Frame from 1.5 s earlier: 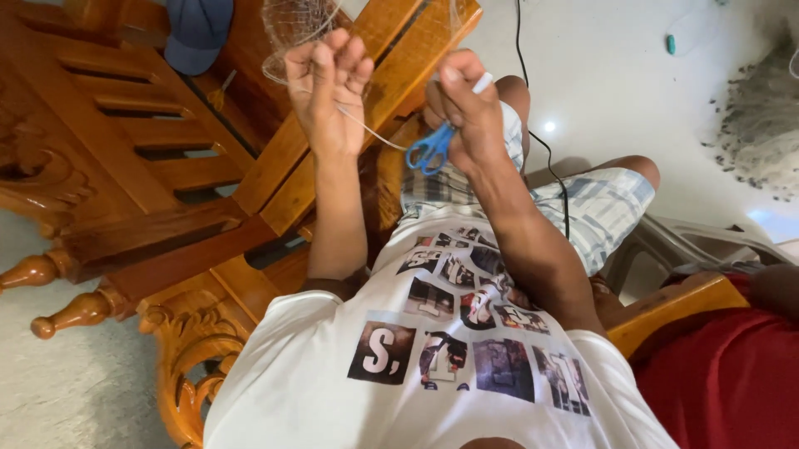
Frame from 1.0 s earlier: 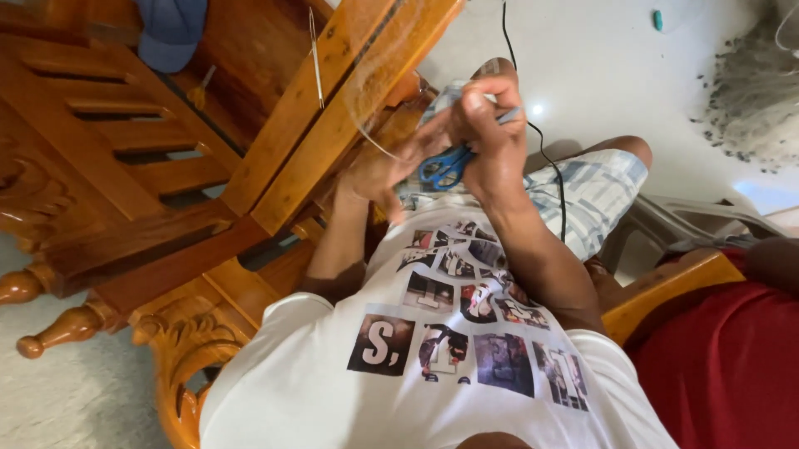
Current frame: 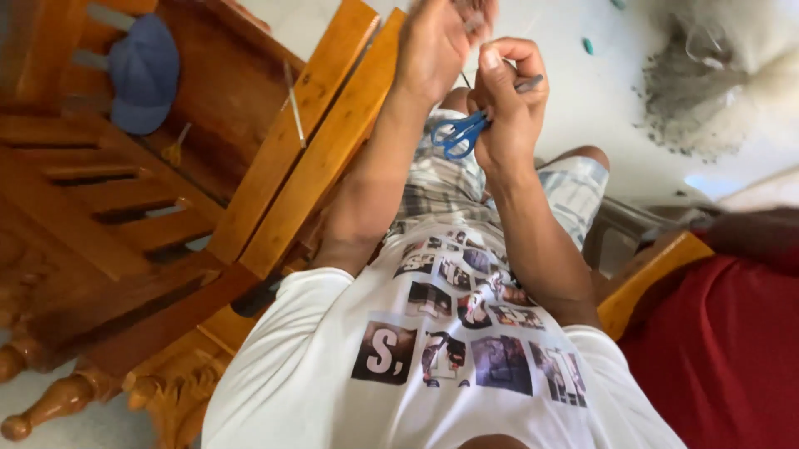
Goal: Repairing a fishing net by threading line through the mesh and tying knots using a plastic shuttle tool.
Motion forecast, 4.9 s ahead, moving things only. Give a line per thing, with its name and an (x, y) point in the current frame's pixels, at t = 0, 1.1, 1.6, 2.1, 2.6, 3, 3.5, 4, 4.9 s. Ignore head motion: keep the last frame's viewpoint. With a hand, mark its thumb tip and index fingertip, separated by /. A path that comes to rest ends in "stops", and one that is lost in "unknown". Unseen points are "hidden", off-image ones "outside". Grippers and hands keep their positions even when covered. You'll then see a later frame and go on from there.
blue-handled scissors: (477, 121) (444, 228) (459, 207) (429, 85) (418, 108) hidden hidden hidden (446, 161)
clear nylon fishing net: (472, 25) (378, 136) (383, 128) (388, 74) (381, 105) (388, 136) (392, 142) (399, 143) (374, 134)
left hand: outside (346, 134)/(330, 130) unknown
right hand: (487, 57)/(491, 63) (433, 187)/(435, 203) (449, 176)/(441, 186) (417, 45)/(423, 70) (412, 117)/(406, 120) (402, 172)/(406, 168) (412, 187)/(419, 186) (415, 187)/(421, 186) (416, 166)/(430, 158)

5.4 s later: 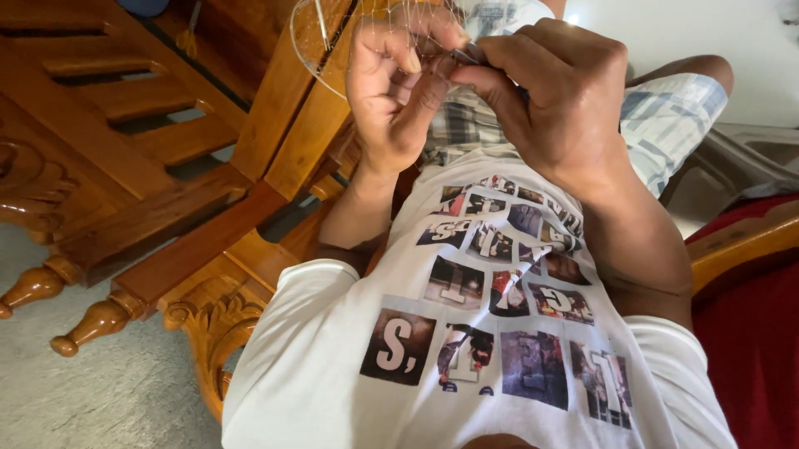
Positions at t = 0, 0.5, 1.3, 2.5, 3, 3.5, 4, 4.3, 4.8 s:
blue-handled scissors: (474, 56) (467, 59) (475, 63) (496, 71) (517, 102) (510, 112) (533, 67) (548, 89) (493, 61)
clear nylon fishing net: (418, 25) (413, 39) (412, 33) (405, 50) (433, 58) (455, 76) (450, 50) (444, 43) (443, 45)
left hand: (443, 66)/(412, 66) (446, 72)/(420, 67) (430, 76)/(408, 58) (350, 64)/(317, 48) (370, 40)/(362, 31) (390, 27)/(411, 8) (455, 64)/(426, 53) (460, 73)/(438, 60) (457, 82)/(437, 65)
right hand: (450, 74)/(483, 64) (452, 67)/(484, 65) (435, 81)/(465, 84) (497, 5)/(489, 35) (552, 34)/(527, 61) (515, 83)/(500, 94) (543, 58)/(525, 60) (493, 85)/(517, 74) (471, 75)/(484, 39)

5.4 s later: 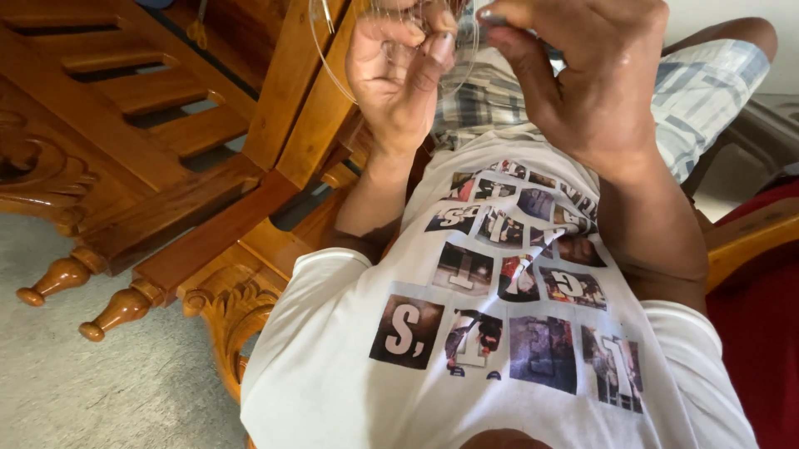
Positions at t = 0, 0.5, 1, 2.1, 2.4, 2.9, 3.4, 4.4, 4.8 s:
blue-handled scissors: (506, 24) (474, 23) (473, 31) (462, 21) (460, 24) (456, 40) (494, 60) (494, 32) (478, 62)
clear nylon fishing net: (424, 22) (418, 22) (419, 30) (404, 16) (408, 19) (413, 28) (447, 41) (445, 53) (414, 49)
left hand: (443, 54)/(417, 45) (447, 58)/(426, 58) (452, 66)/(432, 70) (418, 59)/(399, 45) (427, 58)/(410, 45) (436, 66)/(420, 61) (404, 51)/(398, 36) (424, 63)/(394, 47) (432, 77)/(407, 76)
right hand: (485, 19)/(494, 30) (462, 28)/(487, 35) (471, 42)/(485, 26) (454, 41)/(460, 23) (458, 41)/(459, 16) (446, 52)/(471, 29) (481, 26)/(473, 36) (494, 40)/(505, 48) (460, 68)/(476, 54)

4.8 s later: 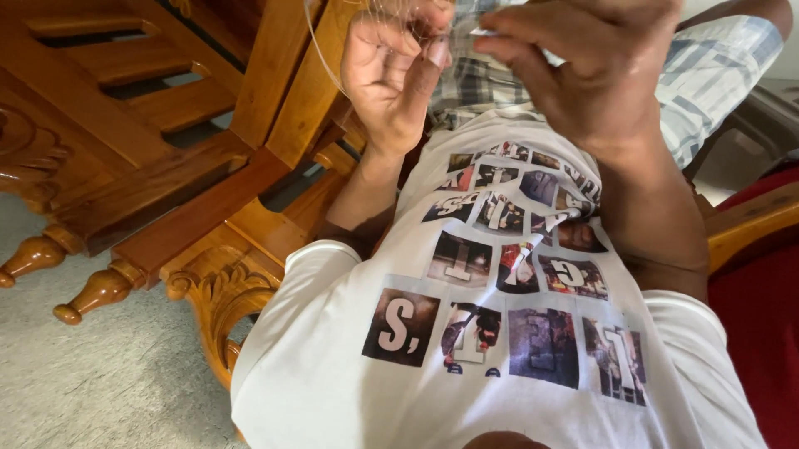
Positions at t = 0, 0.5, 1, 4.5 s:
blue-handled scissors: (489, 32) (478, 30) (502, 32) outside
clear nylon fishing net: (418, 17) (416, 22) (425, 21) (399, 45)
left hand: (437, 49)/(410, 47) (445, 57)/(419, 50) (446, 56)/(422, 48) (380, 34)/outside
right hand: (469, 39)/(486, 24) (452, 48)/(484, 26) (455, 43)/(492, 30) outside

